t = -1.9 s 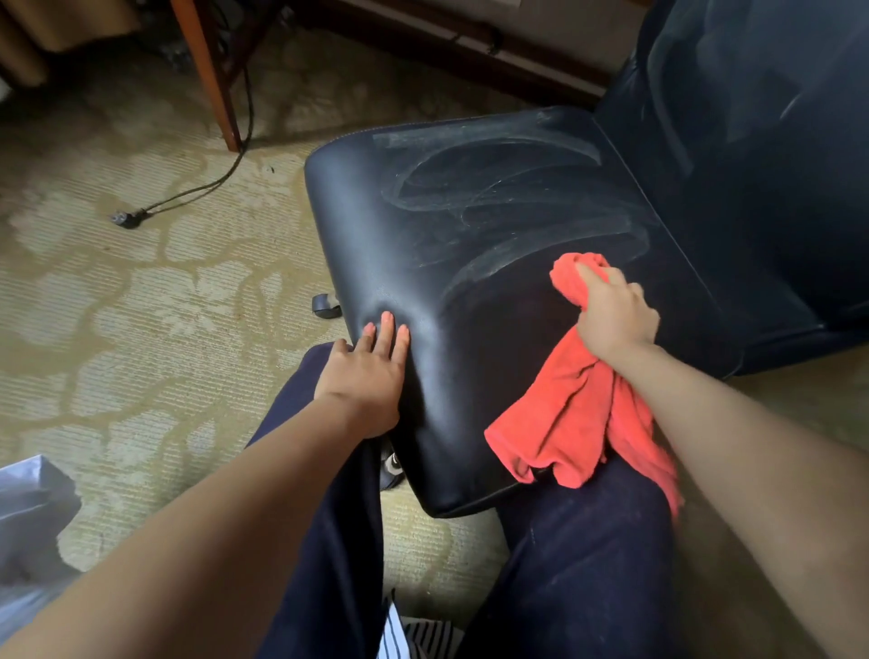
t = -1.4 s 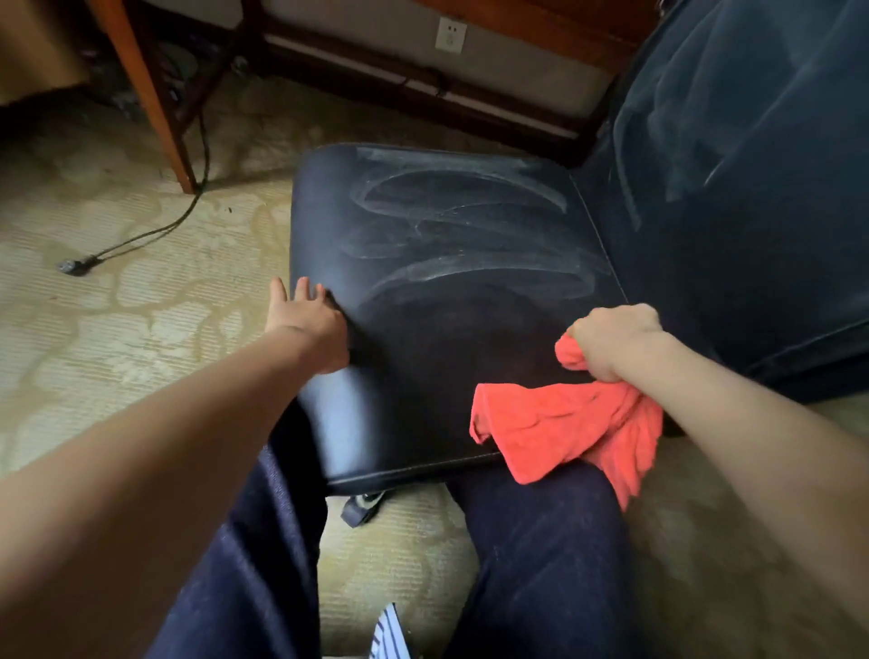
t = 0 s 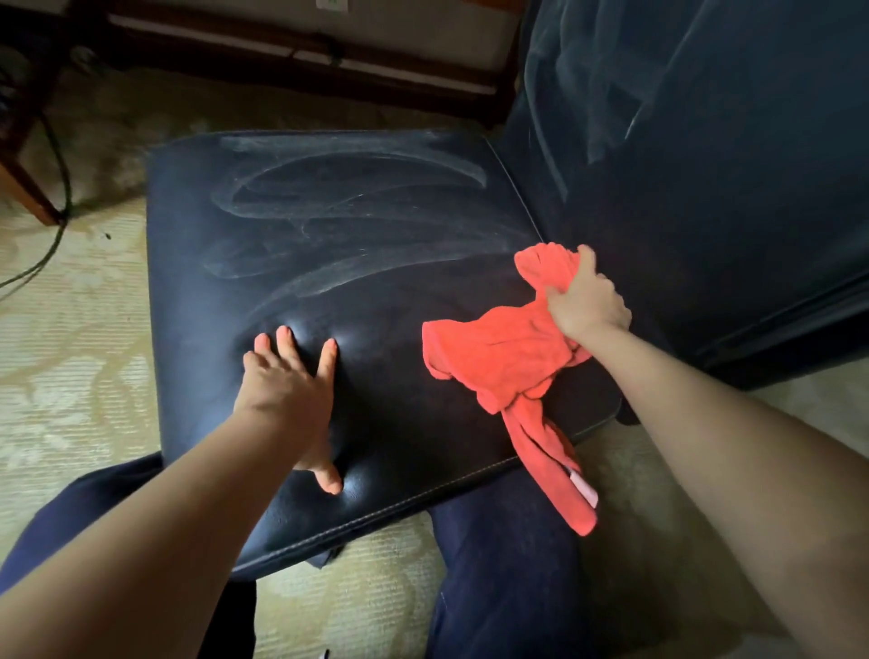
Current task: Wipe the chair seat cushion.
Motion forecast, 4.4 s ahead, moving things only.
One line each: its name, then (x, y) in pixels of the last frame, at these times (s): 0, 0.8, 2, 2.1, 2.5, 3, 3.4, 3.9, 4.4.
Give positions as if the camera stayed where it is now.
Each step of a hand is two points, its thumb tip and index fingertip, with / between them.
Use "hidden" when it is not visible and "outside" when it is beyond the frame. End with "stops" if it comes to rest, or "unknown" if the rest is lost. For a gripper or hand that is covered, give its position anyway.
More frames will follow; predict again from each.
red cleaning cloth: (516, 353) (419, 443) (530, 437) (534, 469) (556, 404) (498, 489) (490, 442) (554, 434) (468, 477)
right hand: (551, 286)/(585, 247) (413, 369)/(338, 323) (587, 421)/(589, 402) (582, 448)/(583, 431) (588, 372)/(603, 309) (526, 458)/(465, 410) (540, 405)/(496, 362) (599, 416)/(612, 370) (482, 452)/(469, 389)

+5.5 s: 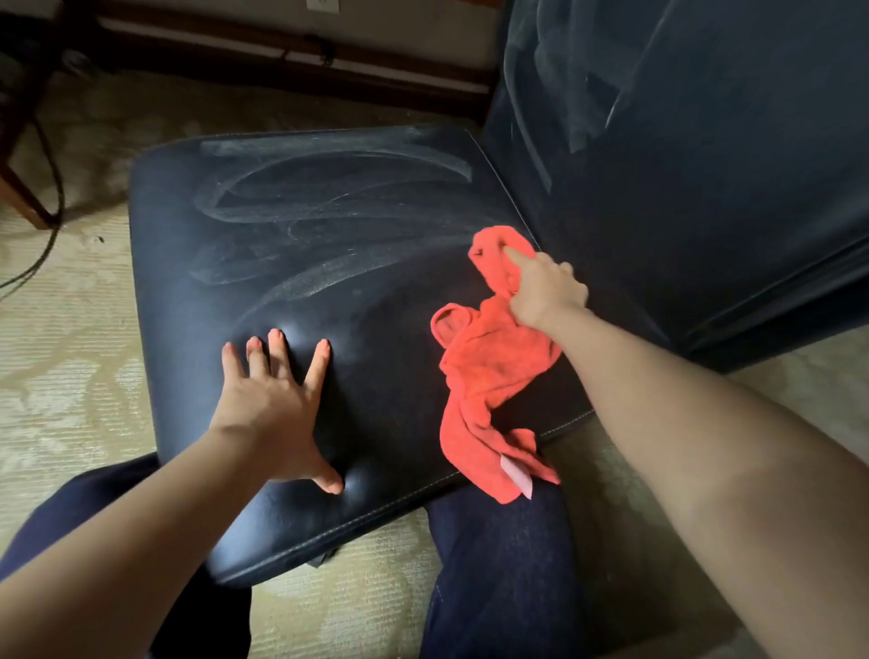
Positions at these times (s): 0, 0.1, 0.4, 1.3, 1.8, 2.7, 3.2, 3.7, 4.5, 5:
red cleaning cloth: (494, 360) (505, 358) (505, 375) (499, 500) (363, 439) (471, 370) (437, 401) (507, 516) (490, 379) (467, 454)
black leather swivel chair: (428, 285) (430, 284) (431, 285) (405, 279) (392, 274) (373, 272) (383, 274) (383, 276) (377, 269) (389, 278)
left hand: (349, 481)/(323, 333) (352, 480)/(324, 334) (359, 482)/(326, 336) (389, 503)/(393, 420) (310, 503)/(216, 374) (322, 480)/(212, 368) (322, 481)/(215, 369) (323, 492)/(215, 370) (321, 487)/(215, 368) (313, 494)/(216, 369)
right hand: (517, 294)/(507, 242) (531, 299)/(539, 249) (544, 329)/(539, 277) (494, 453)/(404, 429) (391, 517)/(339, 447) (430, 263)/(434, 223) (368, 466)/(307, 450) (504, 470)/(441, 494) (372, 353)/(368, 306) (396, 554)/(354, 564)

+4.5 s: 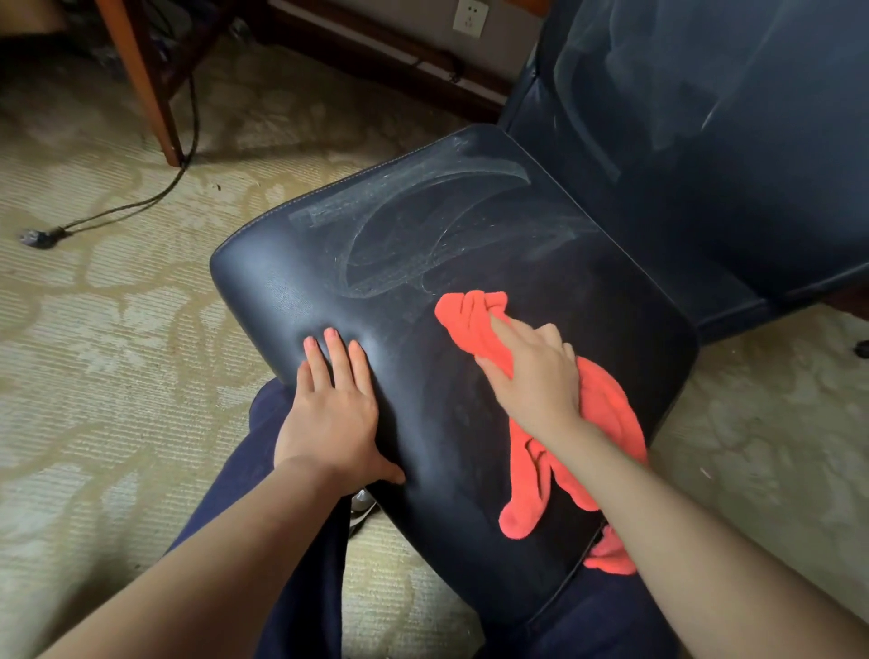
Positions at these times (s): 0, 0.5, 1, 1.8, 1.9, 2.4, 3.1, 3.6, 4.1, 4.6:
red cleaning cloth: (591, 414) (564, 478) (567, 459) (556, 420) (538, 423) (560, 449) (585, 522) (546, 473) (552, 512) (549, 532)
black leather swivel chair: (516, 285) (526, 297) (521, 296) (512, 293) (523, 275) (527, 296) (514, 303) (516, 301) (521, 303) (524, 303)
left hand: (410, 468)/(348, 334) (403, 473)/(348, 335) (358, 431)/(355, 332) (358, 425)/(357, 329) (357, 423)/(357, 330) (358, 415)/(355, 328) (380, 413)/(353, 329) (368, 364)/(355, 331) (419, 445)/(348, 332) (419, 442)/(350, 332)
right hand: (480, 359)/(487, 315) (476, 552)/(436, 548) (471, 458)/(415, 461) (546, 314)/(563, 275) (509, 324)/(512, 280) (459, 481)/(407, 440) (545, 631)/(487, 634) (425, 452)/(382, 390) (499, 654)/(462, 644) (544, 493)/(496, 425)

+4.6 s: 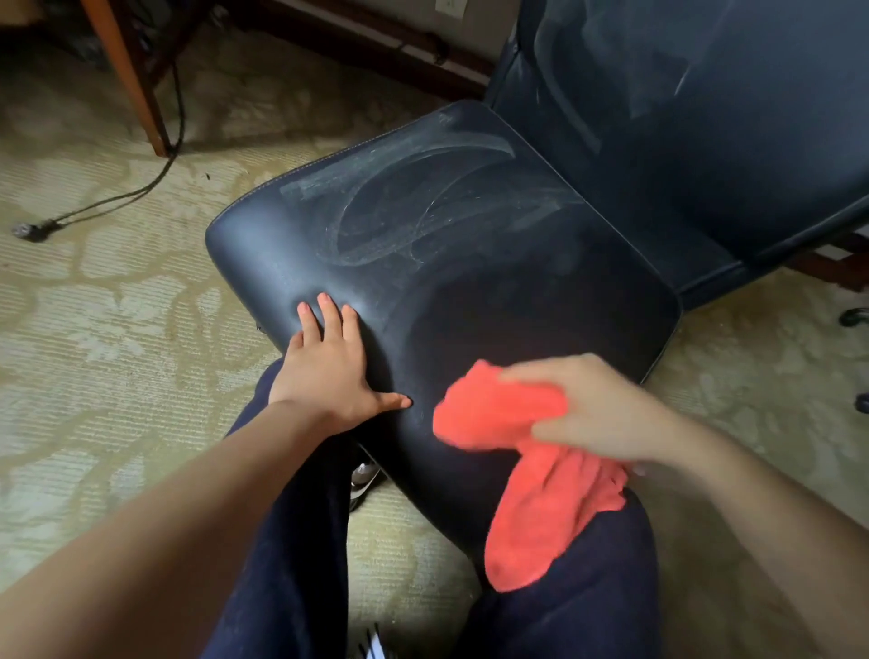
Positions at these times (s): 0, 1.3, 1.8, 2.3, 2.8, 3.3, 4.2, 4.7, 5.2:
red cleaning cloth: (536, 469) (587, 329) (587, 342) (566, 351) (574, 303) (595, 314) (555, 323) (577, 296) (609, 313)
black leather swivel chair: (509, 265) (505, 247) (509, 249) (514, 247) (505, 240) stops
left hand: (414, 400)/(345, 301) (423, 339)/(481, 255) (456, 289)/(487, 253) (454, 291)/(483, 253) (450, 300)/(485, 255) (447, 304)/(485, 257) (448, 302)/(484, 253) (411, 351)/(481, 256) (410, 352)/(480, 257)
right hand: (531, 433)/(485, 377) (601, 243)/(579, 209) (551, 271)/(532, 222) (552, 283)/(505, 259) (581, 217)/(567, 184) (618, 247)/(628, 232) (512, 259)/(498, 227) (553, 200)/(548, 174) (613, 222)/(618, 210)

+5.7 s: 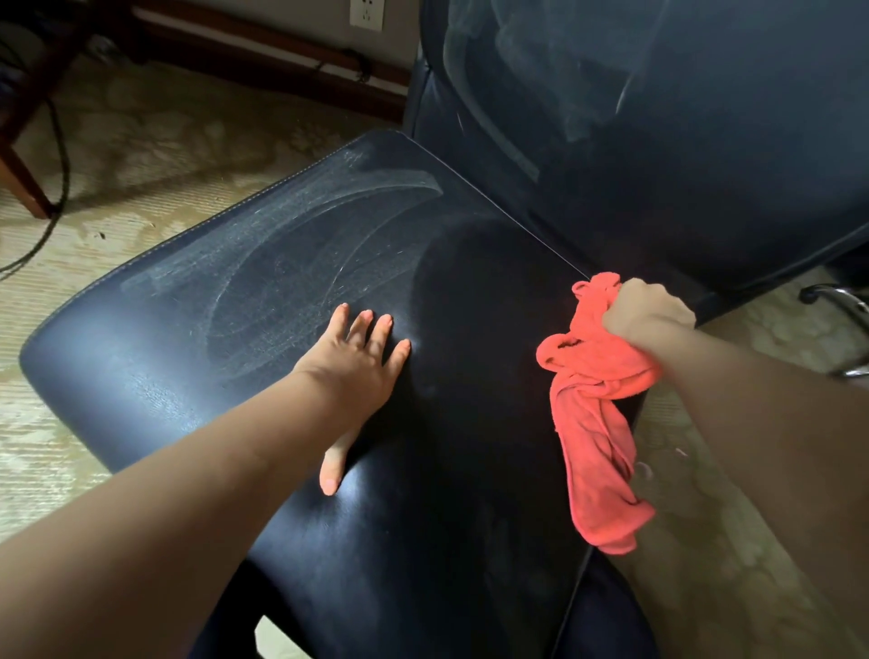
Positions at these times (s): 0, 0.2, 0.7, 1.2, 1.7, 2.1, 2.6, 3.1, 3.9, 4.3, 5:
red cleaning cloth: (595, 387) (598, 409) (556, 542) outside outside outside outside outside (546, 614) (550, 657) (569, 619)
black leather swivel chair: (434, 310) (434, 312) (440, 330) (449, 362) (474, 371) (487, 358) (493, 372) (469, 341) (465, 348) (452, 352) (450, 343)
left hand: (320, 481)/(407, 330) (322, 481)/(407, 331) (326, 481)/(417, 364) (356, 638)/(427, 518) outside/(454, 621) outside/(493, 603) outside/(518, 624) outside/(287, 537) outside/(372, 583) outside/(372, 612) (221, 658)/(177, 520)
right hand: (609, 302)/(628, 299) (623, 337)/(637, 330) (562, 469)/(531, 429) (500, 640)/(471, 587) outside outside outside (526, 609)/(550, 515) (558, 529)/(582, 450) (432, 605)/(442, 499) (645, 584)/(685, 529)

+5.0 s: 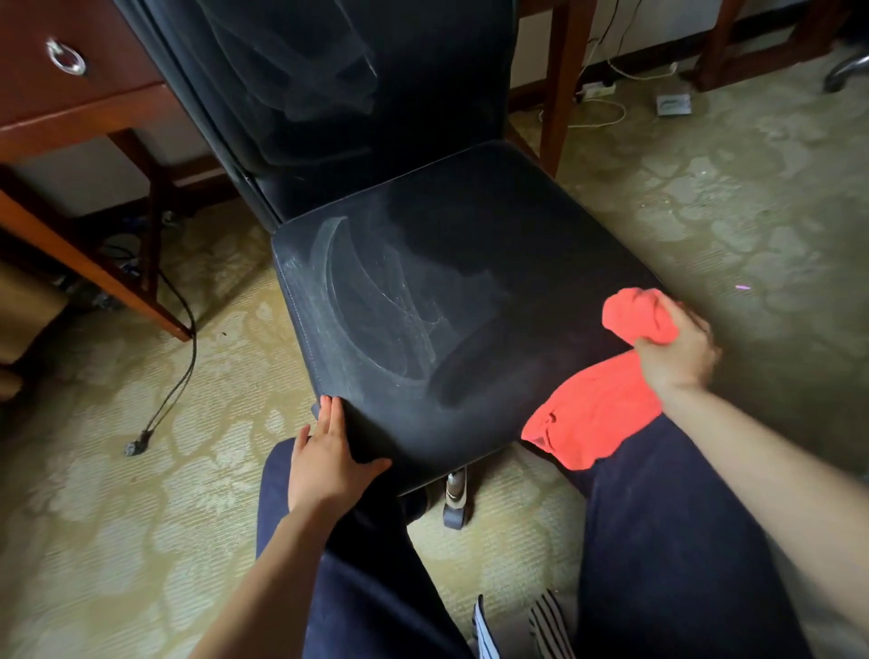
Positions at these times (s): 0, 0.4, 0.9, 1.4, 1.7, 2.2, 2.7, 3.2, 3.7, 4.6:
red cleaning cloth: (604, 391) (579, 415) (550, 450) (614, 365) (574, 394) (521, 461) (572, 410) (555, 421) (475, 509) (533, 338)
black leather swivel chair: (437, 251) (436, 252) (444, 256) (440, 250) (440, 250) (439, 255) (440, 253) (436, 251) (436, 256) (413, 250)
left hand: (391, 461)/(339, 407) (395, 460)/(345, 393) (396, 473)/(343, 391) (395, 464)/(351, 391) (401, 459)/(349, 390) (402, 467)/(349, 390) (404, 466)/(352, 391) (402, 468)/(358, 393) (402, 476)/(356, 400) (402, 465)/(355, 391)
right hand: (641, 343)/(655, 296) (574, 379)/(589, 325) (467, 464)/(438, 410) (656, 303)/(672, 271) (586, 365)/(603, 310) (462, 488)/(433, 422) (631, 343)/(674, 313) (560, 390)/(622, 364) (455, 469)/(500, 416) (551, 256)/(547, 211)

